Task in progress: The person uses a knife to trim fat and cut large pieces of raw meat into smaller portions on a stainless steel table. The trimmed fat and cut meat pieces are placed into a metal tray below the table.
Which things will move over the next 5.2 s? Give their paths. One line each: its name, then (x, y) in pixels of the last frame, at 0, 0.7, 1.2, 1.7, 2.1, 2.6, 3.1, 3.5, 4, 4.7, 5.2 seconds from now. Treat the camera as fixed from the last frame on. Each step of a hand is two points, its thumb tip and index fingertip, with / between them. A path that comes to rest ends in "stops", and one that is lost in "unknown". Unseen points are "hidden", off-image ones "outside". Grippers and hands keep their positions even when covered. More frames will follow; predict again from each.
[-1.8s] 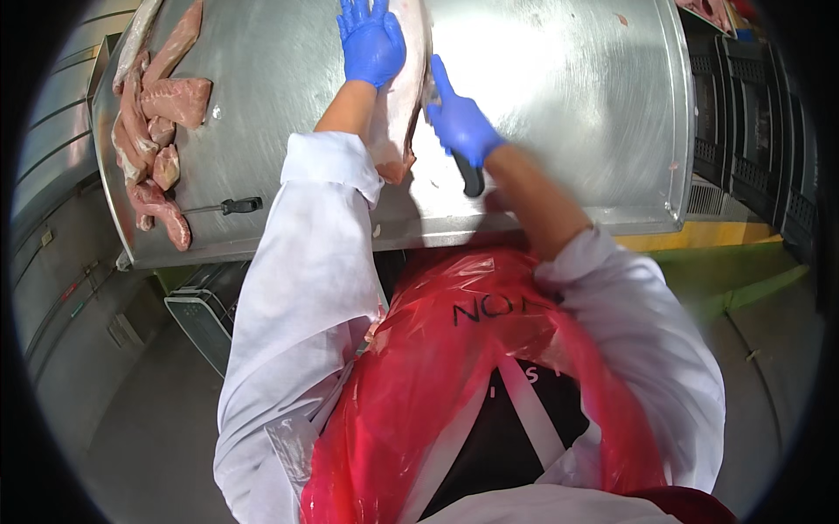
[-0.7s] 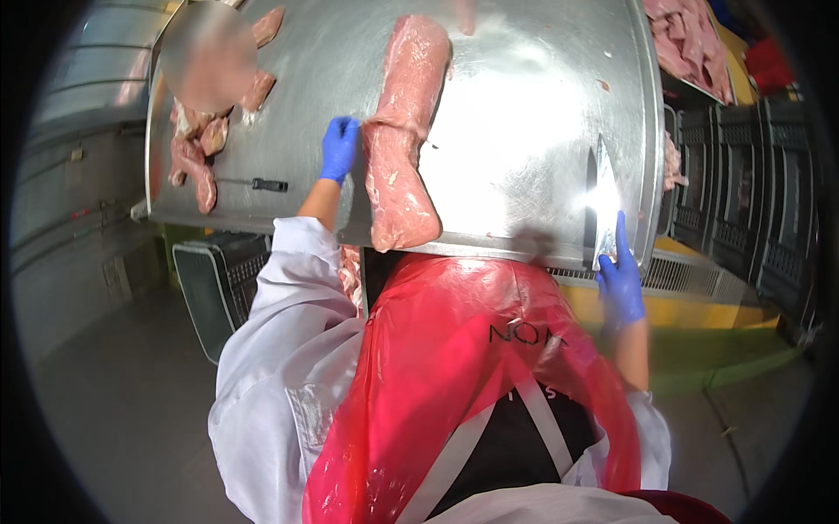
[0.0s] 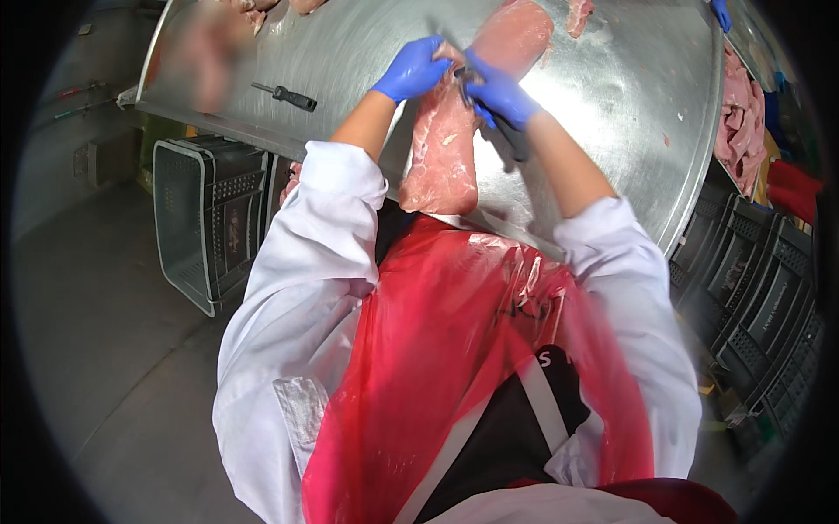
large black-handled knife: (469, 89) (431, 188) (426, 235) (633, 185) (643, 225) (634, 213) (610, 174) (637, 271) (638, 285) (650, 268) (647, 261)
long pork loin: (461, 107) (463, 96) (451, 90) (451, 90) (451, 90) (451, 90) (462, 88) (467, 80) (544, 113) (551, 92) (551, 100)
lean meat strip: hidden (388, 126) (187, 259) hidden hidden hidden hidden hidden hidden hidden hidden
small meat scrap: (578, 16) (578, 16) (578, 16) (578, 16) (580, 10) (384, 75) hidden hidden hidden hidden hidden
left hand: (445, 57)/(452, 57) (365, 53)/(387, 44) (102, 313)/(94, 280) (298, 155)/(278, 148) (580, 25)/outside (385, 60)/(381, 52) (440, 119)/(403, 86) (505, 58)/(487, 43) (506, 150)/(523, 88) (632, 139)/(636, 129) (634, 160)/(639, 143)
right hand: (470, 92)/(470, 53) (437, 191)/(415, 158) (452, 242)/(401, 215) (629, 220)/(641, 178) (629, 258)/(657, 228) (619, 249)/(650, 214) (605, 215)/(627, 172) (619, 294)/(649, 272) (624, 299)/(650, 284) (639, 281)/(661, 264) (640, 270)/(663, 253)

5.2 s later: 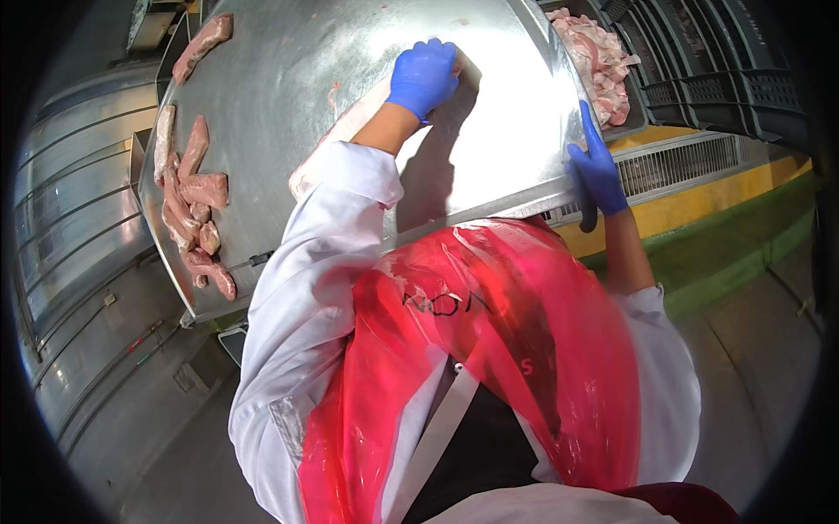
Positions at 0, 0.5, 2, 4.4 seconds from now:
large black-handled knife: (573, 131) (462, 52) (413, 132) (324, 262)
long pork loin: (361, 118) (392, 108) (360, 133) (373, 120)
long fatty meat strip: hidden hidden (372, 86) (206, 306)
left hand: (457, 73)/(445, 57) (425, 53)/(407, 56) (391, 51)/(383, 51) (69, 352)/(61, 337)
right hand: (573, 148)/(585, 105) (453, 57)/(461, 19) (413, 142)/(404, 112) (340, 265)/(308, 244)

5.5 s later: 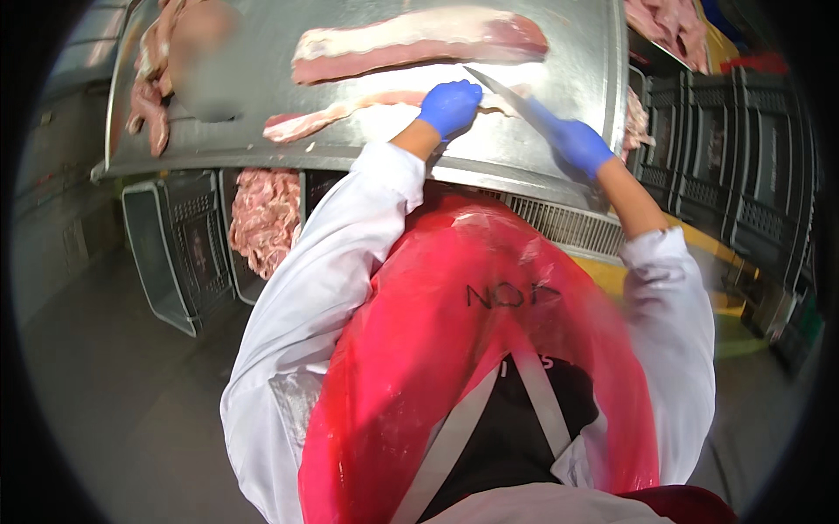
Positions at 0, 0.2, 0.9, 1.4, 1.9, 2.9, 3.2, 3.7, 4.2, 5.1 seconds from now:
large black-handled knife: (527, 110) (549, 126) (488, 125) (406, 99) (474, 141) (588, 164) (565, 78) (565, 104) (590, 128) (540, 64)
long fatty meat strip: (391, 98) (349, 95) (381, 104) (370, 114) (315, 9) hidden hidden hidden hidden hidden
small fatty scrap: hidden (501, 78) (501, 78) (501, 78) (501, 78) (383, 86) (270, 155) hidden hidden hidden
left hand: (470, 104)/(468, 97) (424, 24)/(421, 18) (358, 115)/(338, 97) (390, 120)/(393, 114) (306, 11)/(313, 7) (376, 96)/(381, 85) (259, 142)/(256, 136) (258, 208)/(250, 206) (530, 58)/(527, 46) (518, 22)/(515, 23)
right hand: (548, 132)/(530, 99) (575, 151)/(556, 115) (512, 147)/(497, 104) (442, 126)/(409, 86) (505, 168)/(486, 127) (583, 197)/(603, 161) (560, 105)/(584, 78) (555, 115)/(586, 95) (574, 135)/(612, 127) (532, 78)/(557, 51)

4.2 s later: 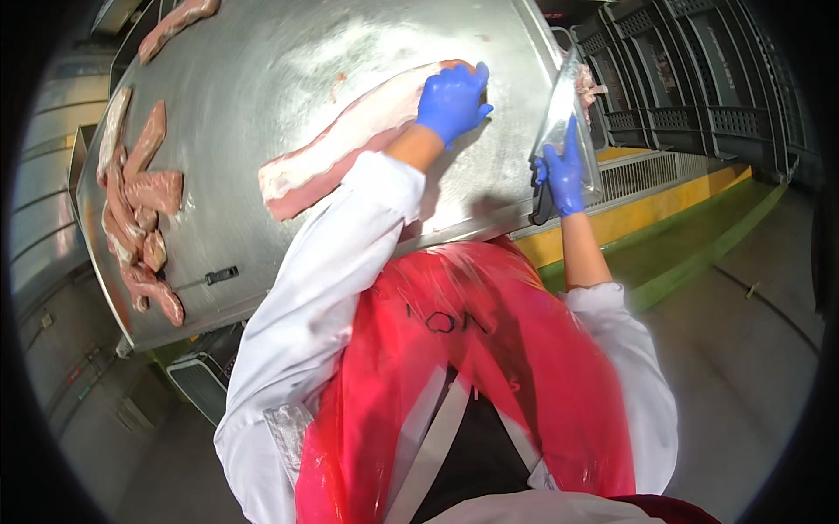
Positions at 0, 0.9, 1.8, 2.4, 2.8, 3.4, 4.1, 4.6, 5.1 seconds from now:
large black-handled knife: (554, 131) (483, 94) (464, 138) (487, 79) (428, 106) (407, 106) (376, 135) (369, 168) (343, 198)
long pork loin: (367, 134) (354, 123) (381, 120) (368, 123) (361, 131) (365, 114) (356, 129) stops
long thin sheet of fat: hidden hidden (425, 62) (397, 57) (387, 54) (389, 62) hidden hidden (309, 144)
left hand: (474, 98)/(465, 87) (443, 64)/(440, 64) (414, 41)/(416, 46) (411, 65)/(367, 63) (396, 58)/(375, 61) (390, 19)/(385, 35) outside/(385, 16) outside (280, 32)/(283, 20)
right hand: (545, 147)/(572, 118) (483, 113)/(491, 72) (467, 142)/(462, 100) (483, 90)/(487, 53) (439, 115)/(422, 83) (414, 123)/(406, 81) (383, 150)/(377, 106) (371, 170)/(367, 126) (348, 201)/(340, 159)

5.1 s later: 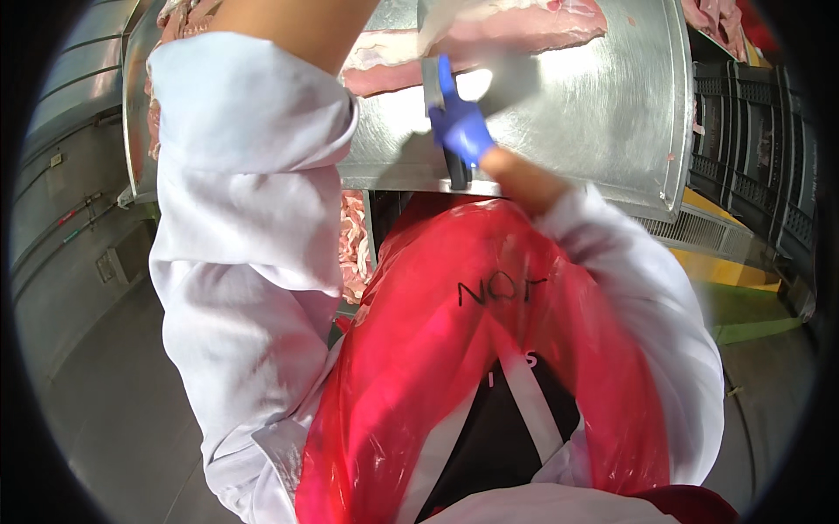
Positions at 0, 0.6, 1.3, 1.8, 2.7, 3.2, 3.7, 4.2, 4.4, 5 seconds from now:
large black-handled knife: (435, 94) (394, 75) (359, 94) (527, 168) (495, 115) (540, 142) (672, 158) (687, 258) (670, 275) (670, 273)
long thin sheet of fat: (443, 16) (374, 3) outside outside (555, 101) (588, 102) (588, 102) (627, 106) (605, 94) hidden
small pale fat piece: hidden hidden hidden hidden (467, 124) (397, 109) hidden hidden hidden hidden
left hand: outside (176, 85)/(176, 80) (98, 40)/(107, 28) outside (459, 144)/(448, 133) (394, 125)/(381, 120) (474, 130)/(457, 100) (523, 95)/(519, 83) (486, 111)/(478, 101) (804, 171)/(797, 138)
right hand: (440, 100)/(451, 55) (389, 77)/(400, 48) (340, 112)/(348, 69) (560, 199)/(533, 149) (525, 135)/(498, 100) (576, 161)/(542, 132) (662, 177)/(669, 154) (675, 267)/(683, 253) (663, 280)/(672, 269) (662, 281)/(670, 270)

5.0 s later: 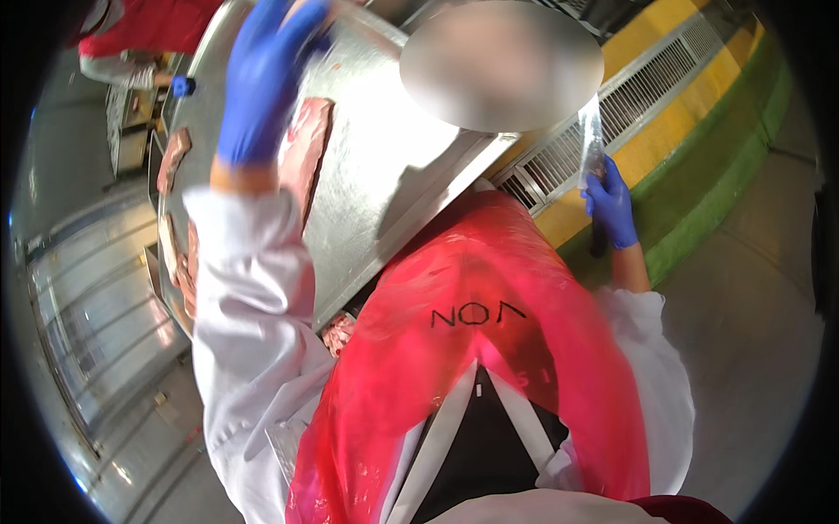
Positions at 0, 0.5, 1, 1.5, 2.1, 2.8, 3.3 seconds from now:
large black-handled knife: (591, 157) (537, 129) (317, 122) (331, 150) (325, 112) (316, 171) (300, 178)
long pork loin: (304, 164) (303, 190) (327, 183) (329, 185) (325, 172) (315, 192) (316, 195)
left hand: (314, 1)/outside (277, 219)/(268, 220) (313, 243)/(303, 244) (314, 242)/(304, 241) (288, 133)/(285, 143) (269, 133)/(274, 143) (253, 129)/(259, 130)
right hand: (589, 175)/(592, 153) (537, 163)/(535, 142) (330, 131)/(315, 103) (340, 161)/(325, 129) (325, 124)/(319, 91) (317, 176)/(307, 151) (299, 186)/(292, 158)

